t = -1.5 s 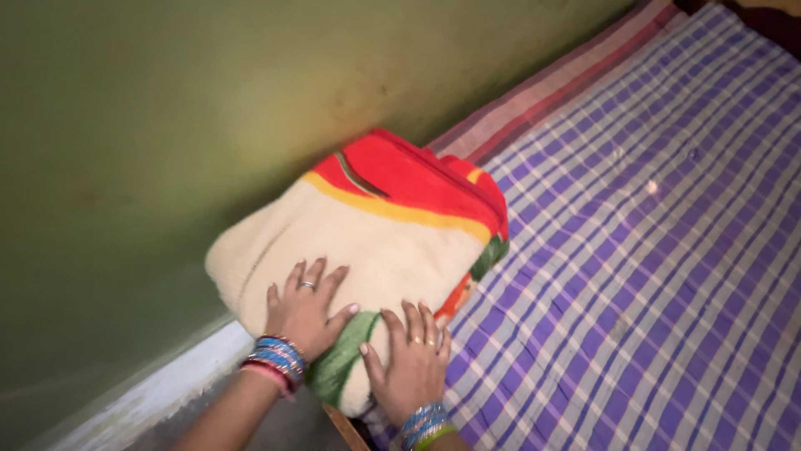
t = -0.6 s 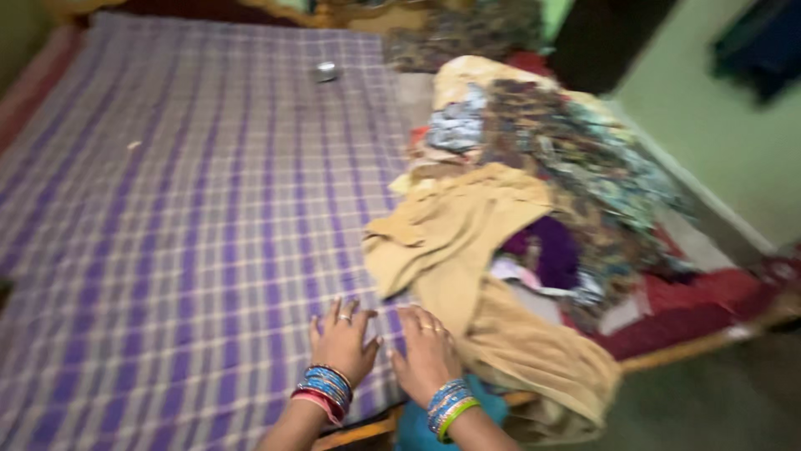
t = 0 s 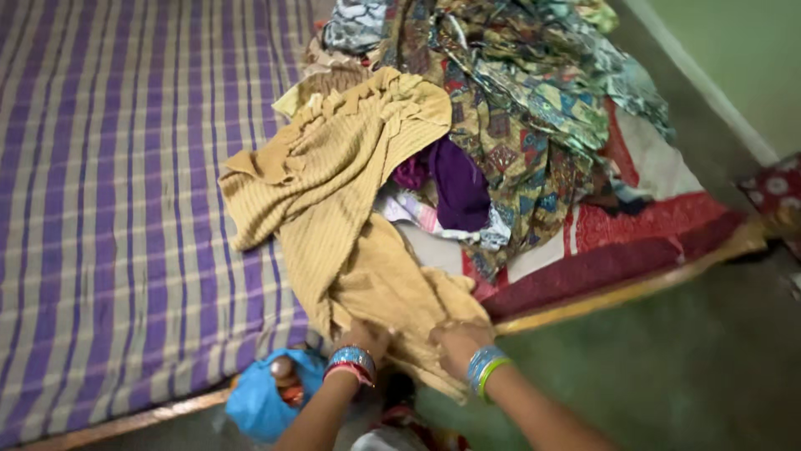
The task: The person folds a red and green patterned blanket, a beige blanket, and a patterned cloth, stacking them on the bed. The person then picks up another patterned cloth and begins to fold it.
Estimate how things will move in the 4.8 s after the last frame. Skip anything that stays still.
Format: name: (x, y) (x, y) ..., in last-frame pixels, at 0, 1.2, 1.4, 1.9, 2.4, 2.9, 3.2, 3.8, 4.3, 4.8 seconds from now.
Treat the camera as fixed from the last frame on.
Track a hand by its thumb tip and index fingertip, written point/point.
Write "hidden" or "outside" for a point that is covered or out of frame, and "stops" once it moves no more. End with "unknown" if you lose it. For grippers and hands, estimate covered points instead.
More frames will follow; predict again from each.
beige knitted blanket: (357, 225) outside outside hidden hidden outside outside outside outside outside
left hand: (387, 337)/(360, 330) outside unknown
right hand: (434, 365)/(435, 342) (359, 316)/(337, 307) outside unknown

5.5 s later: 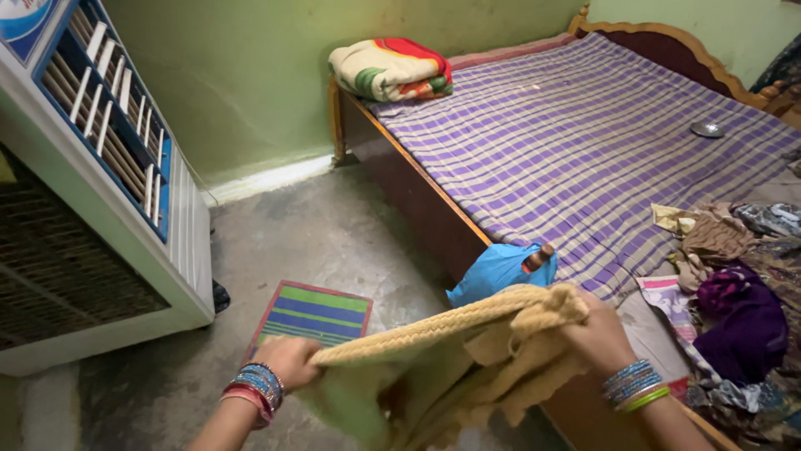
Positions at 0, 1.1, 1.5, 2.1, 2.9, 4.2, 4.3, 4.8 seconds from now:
beige knitted blanket: (444, 363) (407, 362) (437, 340) (488, 350) (488, 385) (496, 384) (511, 376) (537, 376)
left hand: (331, 362)/(332, 350) (414, 333)/(416, 317) (416, 317)/(419, 302) (455, 340)/(468, 327) (527, 312)/(525, 309) (495, 332)/(493, 342) (503, 333)/(483, 316) (447, 388)/(431, 388)
right hand: (553, 316)/(547, 298) (429, 332)/(423, 312) (469, 313)/(469, 315) (519, 294)/(501, 299) (516, 335)/(514, 333) (505, 348)/(497, 338) (511, 340)/(504, 332) (645, 293)/(641, 282)

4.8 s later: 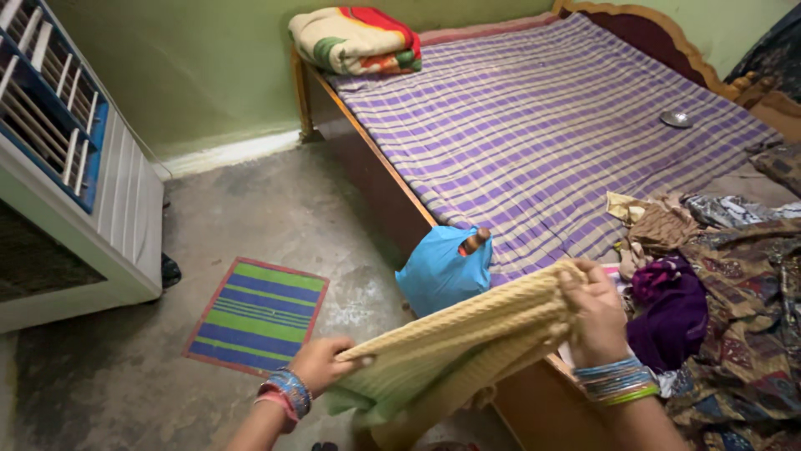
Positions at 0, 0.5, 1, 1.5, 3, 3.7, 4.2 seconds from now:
beige knitted blanket: (457, 351) (423, 348) (461, 329) (423, 338) (355, 327) (353, 299) (330, 283)
left hand: (370, 359)/(359, 358) (415, 334)/(402, 319) (375, 341)/(393, 314) (379, 332)/(379, 325) (133, 349)/(130, 347) (193, 270)/(186, 267) (387, 313)/(360, 271)
right hand: (567, 273)/(566, 262) (451, 326)/(441, 306) (548, 307)/(530, 280) (484, 292)/(470, 265) (510, 258)/(504, 237) (462, 241)/(475, 235) (381, 281)/(378, 278)

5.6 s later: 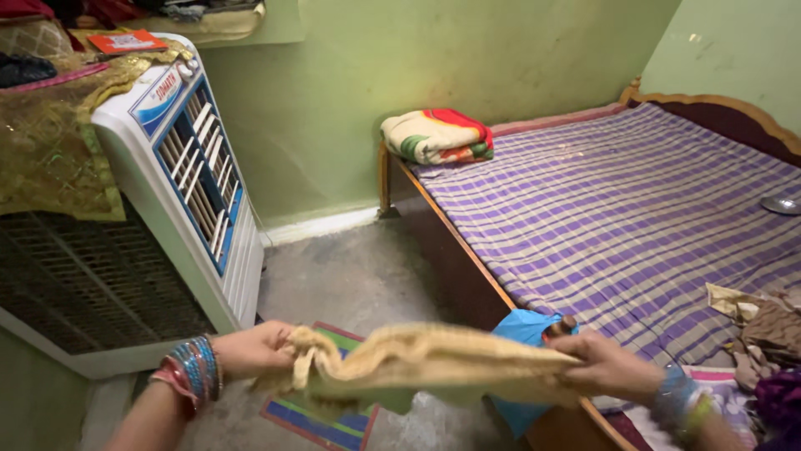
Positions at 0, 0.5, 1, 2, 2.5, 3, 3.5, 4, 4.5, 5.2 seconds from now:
beige knitted blanket: (425, 363) (449, 341) (445, 331) (510, 365) (420, 268) (429, 205) (448, 128) (445, 110) (450, 113) (458, 155)
left hand: (298, 352)/(327, 344) (409, 290)/(418, 283) (444, 309)/(463, 282) (431, 367)/(460, 373) (446, 296)/(455, 282) (415, 180)/(418, 176) (442, 144)/(444, 133) (450, 138)/(445, 116) (440, 140)/(442, 131) (458, 175)/(456, 163)
right hand: (553, 373)/(545, 370) (493, 299)/(501, 287) (467, 321)/(492, 264) (546, 354)/(541, 337) (466, 318)/(492, 265) (441, 211)/(442, 190) (469, 131)/(472, 110) (459, 118)/(458, 109) (482, 120)/(479, 113) (479, 181)/(478, 171)

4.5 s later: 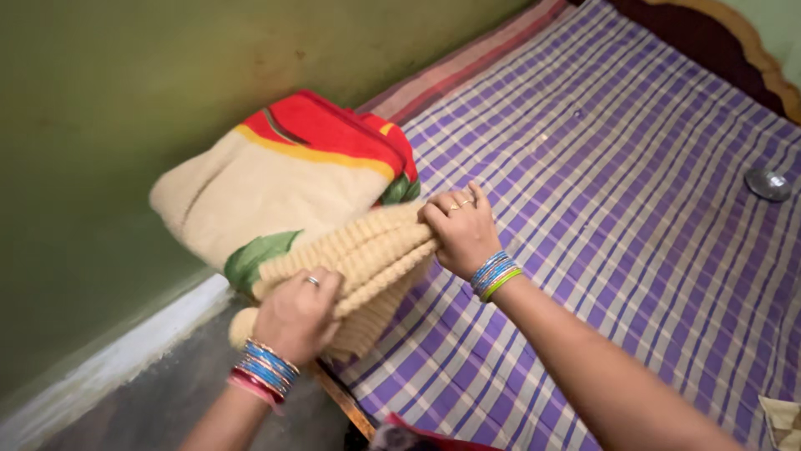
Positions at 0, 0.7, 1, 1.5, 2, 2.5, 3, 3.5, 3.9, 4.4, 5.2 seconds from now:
beige knitted blanket: (350, 276) (379, 298) (436, 351) stops
left hand: (335, 316)/(332, 288) (385, 335)/(375, 293) (409, 345)/(404, 299) outside outside outside outside unknown
right hand: (434, 235)/(425, 221) (429, 321)/(421, 294) (456, 353)/(461, 313) outside outside outside outside outside unknown

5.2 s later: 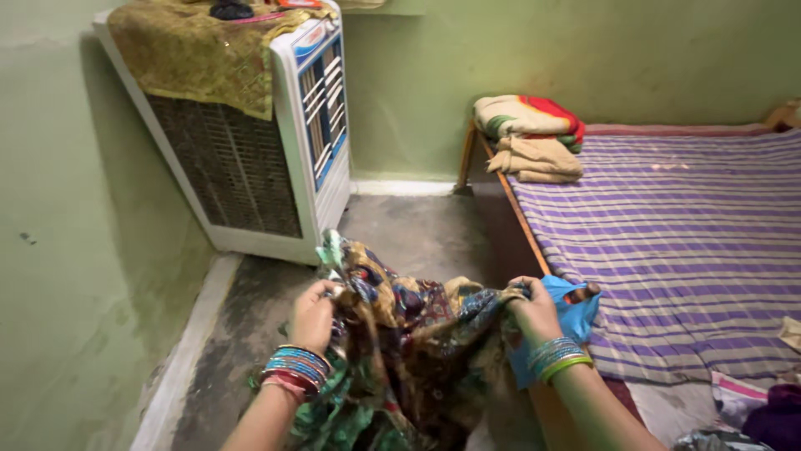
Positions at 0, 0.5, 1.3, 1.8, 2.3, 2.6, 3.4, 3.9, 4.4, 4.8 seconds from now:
brown multicolour patterned cloth: (407, 345) (449, 338) (461, 383) (511, 391) (539, 402) (556, 389) (548, 407) (559, 383) (552, 370) (550, 362)
left hand: (333, 298)/(346, 291) (418, 289)/(424, 278) (543, 294)/(532, 290) (482, 322)/(483, 320) (556, 346)/(546, 333) (508, 320)/(508, 323) (490, 343)/(487, 342) (516, 338)/(518, 339) (578, 324)/(574, 303) (458, 323)/(457, 321)
right hand: (505, 299)/(510, 284) (522, 303)/(511, 294) (524, 332)/(542, 285) (675, 362)/(658, 330) (693, 358)/(674, 323) (719, 360)/(708, 340) (744, 364)/(734, 339) (730, 333)/(720, 335) (620, 325)/(611, 309) (708, 301)/(706, 299)

